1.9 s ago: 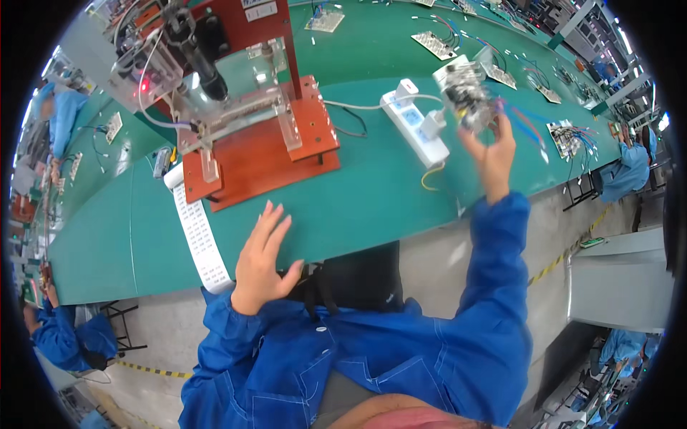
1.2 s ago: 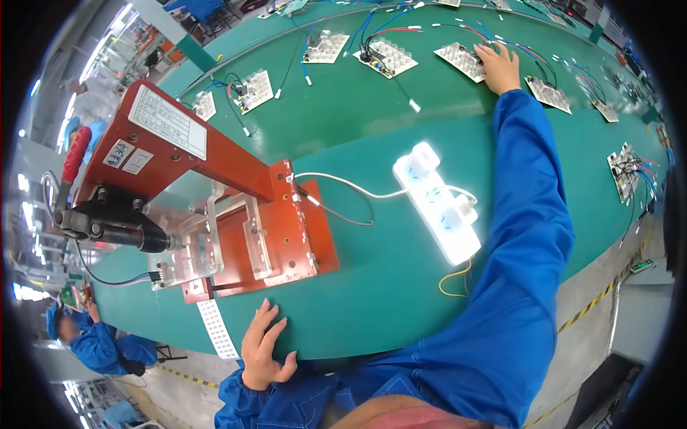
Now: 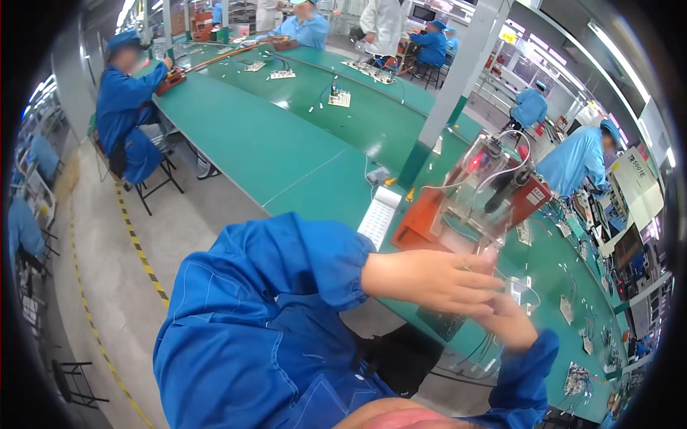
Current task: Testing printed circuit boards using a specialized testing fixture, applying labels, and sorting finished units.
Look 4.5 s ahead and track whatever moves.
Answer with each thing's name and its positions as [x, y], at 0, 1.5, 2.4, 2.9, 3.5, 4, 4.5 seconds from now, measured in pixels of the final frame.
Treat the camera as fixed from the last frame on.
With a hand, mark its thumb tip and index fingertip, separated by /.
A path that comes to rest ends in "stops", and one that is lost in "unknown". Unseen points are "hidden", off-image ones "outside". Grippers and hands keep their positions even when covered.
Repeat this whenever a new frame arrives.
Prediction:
circuit board with colored wires: [449, 313] hidden [460, 237] stops
white label strip: [377, 220] [377, 220] [377, 220] [364, 249] [363, 242] [367, 245] [367, 245]
left hand: [458, 298]/[494, 303] [530, 124]/[521, 113] [305, 267]/[305, 254] [345, 287]/[351, 287] [331, 269]/[337, 277] [318, 249]/[315, 248] [336, 232]/[338, 231]

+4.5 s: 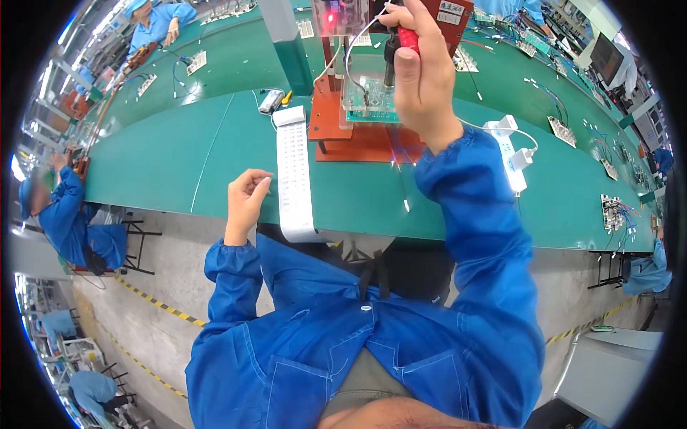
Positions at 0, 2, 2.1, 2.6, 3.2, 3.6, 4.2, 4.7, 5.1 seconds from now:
circuit board with colored wires: [381, 113] [388, 225] [388, 225] [387, 227] [389, 226] [384, 226] [549, 136] [480, 73] [480, 73]
red-handled test fixture lever: [408, 41] hidden hidden hidden hidden hidden hidden outside outside
left hand: [267, 182]/[269, 178] [377, 246]/[384, 203] [376, 247]/[383, 203] [375, 251]/[381, 203] [372, 249]/[381, 203] [371, 246]/[377, 196] [365, 227]/[370, 193] [355, 231]/[355, 201] [364, 226]/[363, 200]
right hand: [418, 65]/[424, 0] [424, 201]/[424, 191] [424, 204]/[425, 197] [414, 209]/[418, 207] [422, 224]/[416, 207] [400, 252]/[407, 198] [538, 145]/[559, 144] [537, 103]/[551, 99] [570, 127]/[573, 124]

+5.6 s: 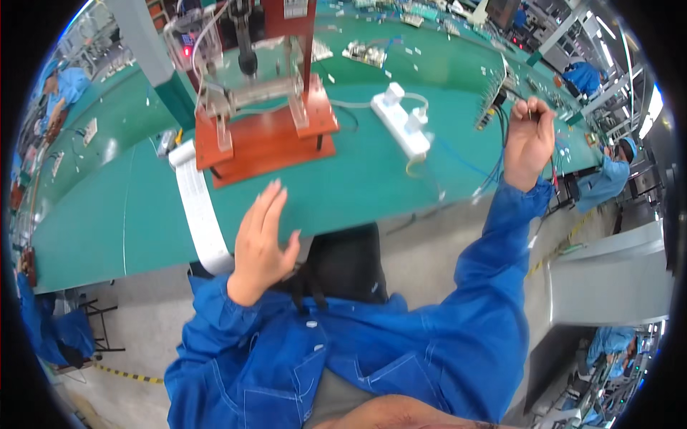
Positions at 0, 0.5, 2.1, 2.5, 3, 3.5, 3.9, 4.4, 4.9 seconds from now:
circuit board with colored wires: [492, 102] [346, 245] [263, 124] [265, 113] [281, 106] [260, 120] stops
left hand: [291, 233]/[286, 192] [329, 200]/[369, 207] [228, 166]/[208, 132] [211, 71]/[205, 64] outside [201, 210]/[204, 188] [212, 266]/[212, 258] [219, 248]/[231, 245] [211, 248]/[223, 246]
right hand: [551, 115]/[535, 105] [441, 149]/[409, 168] [274, 129]/[259, 143] [268, 117]/[262, 142] [268, 120]/[263, 145] [269, 142]/[274, 150] [249, 225]/[244, 216] [237, 246]/[227, 240] [233, 248]/[225, 245]

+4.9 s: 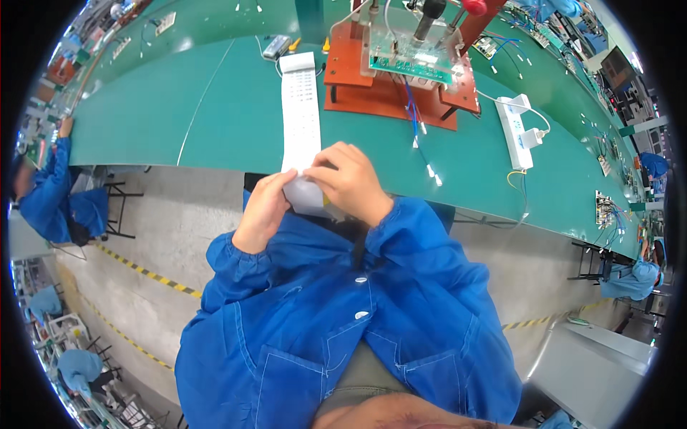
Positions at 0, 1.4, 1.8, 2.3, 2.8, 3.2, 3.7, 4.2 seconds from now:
circuit board with colored wires: [410, 70] [410, 70] [410, 70] [412, 73] [398, 178] stops
white label strip: [302, 131] [283, 122] stops
red-handled test fixture lever: [473, 6] outside hidden hidden hidden hidden hidden hidden
left hand: [291, 170]/[304, 173] [254, 136]/[249, 145] [251, 138]/[248, 147] [249, 148]/[249, 149] [378, 205]/[389, 154] stops
right hand: [318, 179]/[312, 173] outside outside [454, 97]/[449, 76] [421, 148]/[416, 126] [421, 162]/[421, 158] [418, 163]/[421, 160] [425, 178]/[423, 153]

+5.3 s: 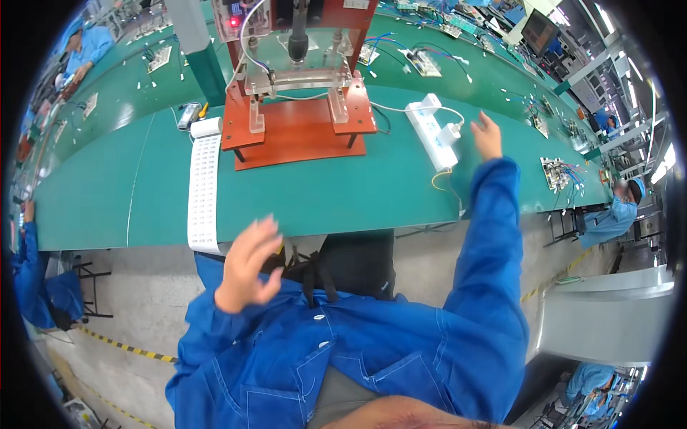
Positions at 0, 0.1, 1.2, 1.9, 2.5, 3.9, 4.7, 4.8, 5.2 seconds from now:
left hand: [275, 274]/[275, 239] [263, 293]/[263, 267] [233, 314]/[224, 289] [231, 318]/[221, 293] [230, 316]/[220, 290] stops
right hand: [467, 125]/[476, 110] [474, 122]/[477, 112] [388, 133]/[391, 123] [399, 132]/[401, 129] [381, 121]/[377, 116] [380, 119]/[370, 114] stops

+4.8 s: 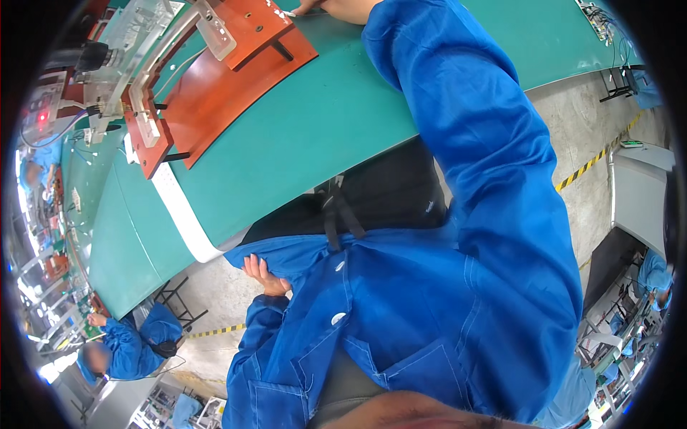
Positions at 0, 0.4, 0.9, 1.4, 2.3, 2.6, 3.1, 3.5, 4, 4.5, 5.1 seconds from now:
thin black cable: [317, 13] [316, 13] [314, 12] [316, 14] [320, 13] [315, 17] [309, 24] [304, 30] [304, 25] [303, 17] [302, 15]
right hand: [325, 6]/[304, 10] [321, 4]/[303, 7] [319, 5]/[302, 9] [315, 1]/[300, 4] [319, 4]/[303, 7] [315, 9]/[299, 12] [319, 10]/[306, 14] [314, 27]/[299, 31] [303, 35]/[299, 31] [299, 22]/[293, 17] [290, 18]/[290, 16]

